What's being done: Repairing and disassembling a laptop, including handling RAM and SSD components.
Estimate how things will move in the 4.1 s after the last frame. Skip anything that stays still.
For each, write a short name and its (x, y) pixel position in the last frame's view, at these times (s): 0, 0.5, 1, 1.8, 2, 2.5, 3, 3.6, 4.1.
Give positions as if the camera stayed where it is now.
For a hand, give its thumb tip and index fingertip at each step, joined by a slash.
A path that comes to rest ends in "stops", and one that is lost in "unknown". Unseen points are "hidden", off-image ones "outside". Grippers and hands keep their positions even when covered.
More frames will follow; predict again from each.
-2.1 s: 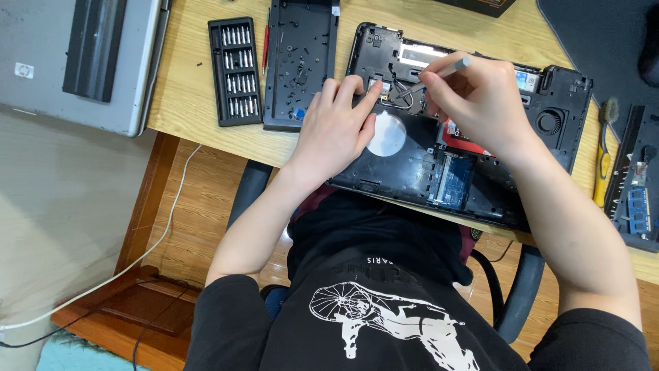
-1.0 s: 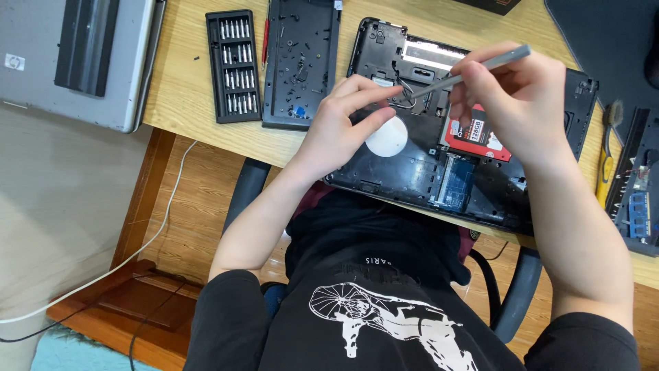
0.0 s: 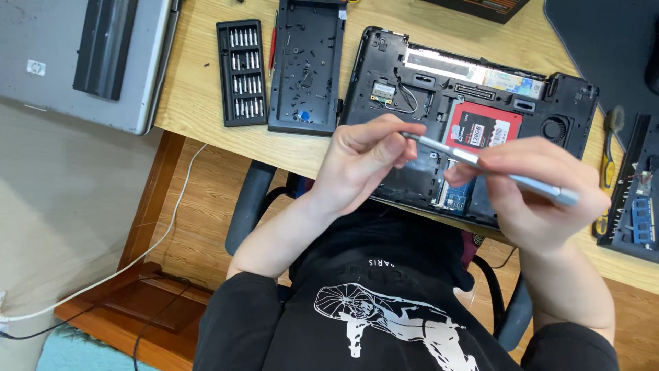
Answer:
silver precision screwdriver: (488, 167) (516, 178) (516, 166) (442, 75) (436, 74) (430, 76) (416, 73) (404, 86) hidden
left hand: (395, 144)/(417, 130) (426, 178)/(435, 159) (427, 175)/(436, 155) (368, 119)/(384, 92) (372, 118)/(386, 89) (375, 118)/(386, 89) (382, 114)/(391, 84) (384, 100)/(391, 89) (376, 117)/(387, 97)
right hand: (488, 166)/(482, 152) (534, 184)/(513, 168) (536, 165)/(513, 160) (444, 66)/(441, 74) (430, 67)/(431, 75) (422, 70)/(423, 73) (407, 78)/(410, 73) (414, 88)/(410, 74) (416, 86)/(425, 71)

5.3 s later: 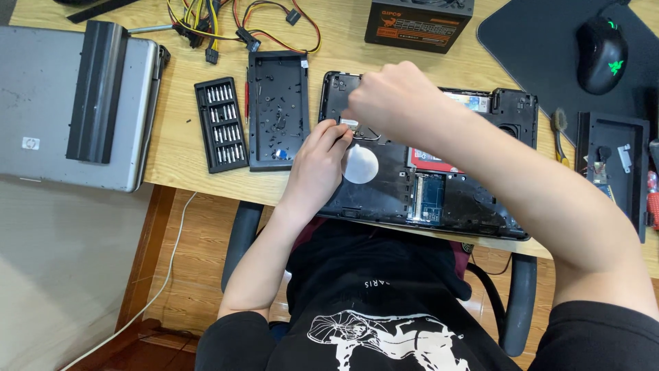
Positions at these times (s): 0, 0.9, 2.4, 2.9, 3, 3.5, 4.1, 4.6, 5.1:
silver precision screwdriver: hidden (378, 114) (452, 139) (440, 143) (441, 143) (443, 145) (439, 147) (435, 149) (433, 150)
left hand: (343, 152)/(349, 133) (358, 144)/(353, 126) (256, 104)/(251, 101) (265, 110)/(259, 108) (265, 109)/(257, 108) (250, 115)/(257, 112) (267, 111)/(264, 111) (259, 115)/(258, 112) (268, 110)/(266, 109)
right hand: (368, 117)/(378, 113) (374, 108)/(389, 102) (459, 132)/(459, 134) (447, 141)/(444, 139) (447, 141)/(444, 140) (450, 141)/(447, 140) (446, 144)/(443, 141) (440, 147)/(438, 145) (437, 147)/(436, 144)

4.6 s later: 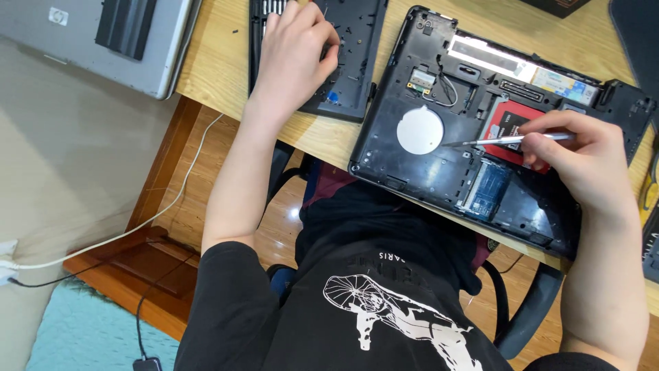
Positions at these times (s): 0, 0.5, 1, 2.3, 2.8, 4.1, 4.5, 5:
silver precision screwdriver: (521, 139) (520, 140) (538, 146) (554, 210) (547, 210) (533, 104) (486, 83) (471, 81)
left hand: (329, 46)/(329, 42) (340, 43)/(338, 41) (381, 53)/(377, 52) (499, 170)/(509, 165) (492, 185)/(504, 171) (427, 110)/(436, 82) stops
right hand: (529, 139)/(527, 135) (527, 138)/(525, 134) (552, 152)/(548, 143) (560, 215)/(585, 211) (561, 206)/(563, 203) (538, 102)/(539, 95) (490, 89)/(491, 77) (481, 84)/(481, 71)

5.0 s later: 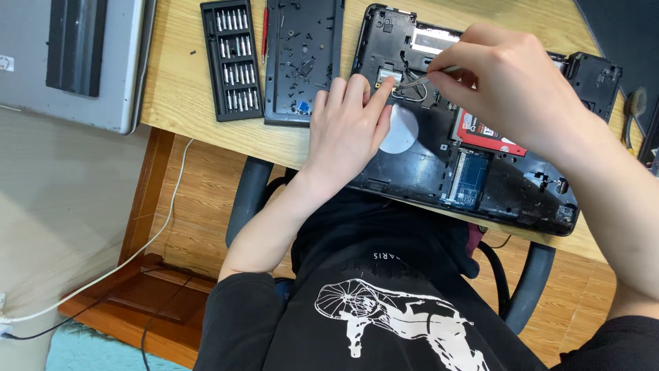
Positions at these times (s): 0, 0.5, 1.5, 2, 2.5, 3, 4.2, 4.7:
silver precision screwdriver: (426, 78) hidden hidden hidden (624, 144) (615, 187) (597, 202) (597, 202)
blue RAM module: (657, 215) (657, 215) (657, 215) (657, 215) (657, 215) (657, 215) (629, 211) (516, 186)
left hand: (390, 110)/(392, 78) (390, 110)/(394, 78) (385, 111)/(389, 79) (386, 111)/(391, 79) (439, 174)/(457, 134) (461, 178)/(488, 140) (458, 142)/(472, 101) (472, 191)/(478, 183)
right hand: (436, 81)/(435, 67) (401, 78)/(422, 46) (400, 77)/(426, 66) (408, 77)/(423, 70) (616, 157)/(619, 134) (595, 195)/(613, 186) (628, 233)/(624, 223) (523, 200)/(554, 170)

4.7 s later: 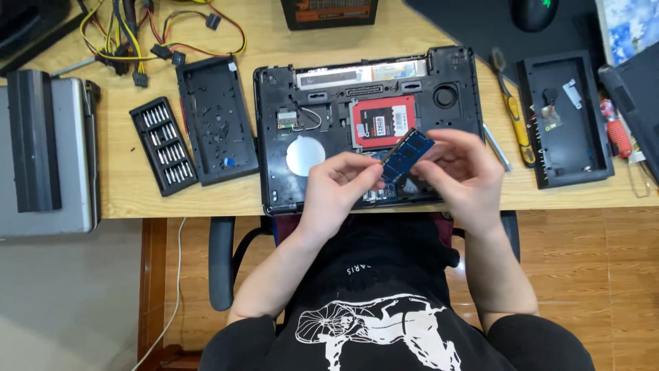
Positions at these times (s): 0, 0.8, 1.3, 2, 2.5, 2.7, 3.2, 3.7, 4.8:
blue RAM module: (407, 156) (413, 213) (442, 239) (403, 231) (419, 186) (400, 182) (390, 178) stops
left hand: (378, 172)/(382, 164) (407, 233)/(410, 218) (398, 230)/(403, 220) (390, 212)/(402, 204) (332, 163)/(340, 159) (325, 165)/(319, 179) (337, 169)/(329, 170) (370, 198)/(371, 186) (353, 185)/(359, 167)
right hand: (423, 165)/(434, 132) (417, 226)/(404, 201) (461, 257)/(430, 215) (406, 258)/(407, 214) (411, 221)/(410, 181) (407, 208)/(403, 179) (398, 208)/(388, 179) (407, 199)/(396, 166) (400, 205)/(392, 168)

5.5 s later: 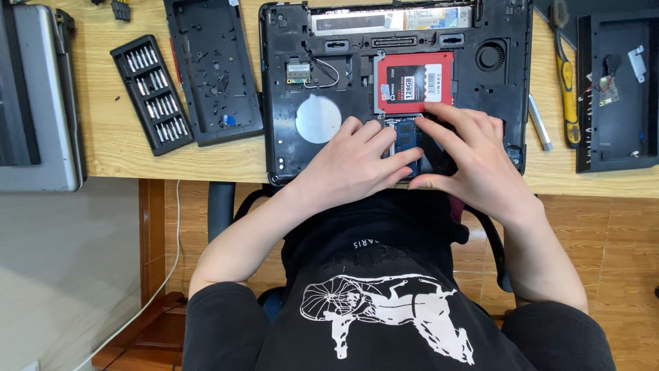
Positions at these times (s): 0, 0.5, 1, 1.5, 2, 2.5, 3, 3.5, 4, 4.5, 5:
left hand: (406, 177)/(418, 152) (396, 176)/(403, 150) (403, 189)/(415, 155) (398, 182)/(418, 155) (402, 179)/(423, 153) (404, 177)/(426, 151) (403, 179)/(426, 152) (402, 179)/(427, 151) (336, 155)/(336, 134) (336, 194)/(336, 164) (349, 198)/(366, 171)
right hand: (413, 190)/(418, 121) (410, 183)/(411, 134) (452, 160)/(451, 131) (644, 110)/(646, 95) (624, 115)/(644, 98) outside outside outside (493, 192)/(498, 173) (393, 201)/(391, 169) (394, 200)/(391, 175)

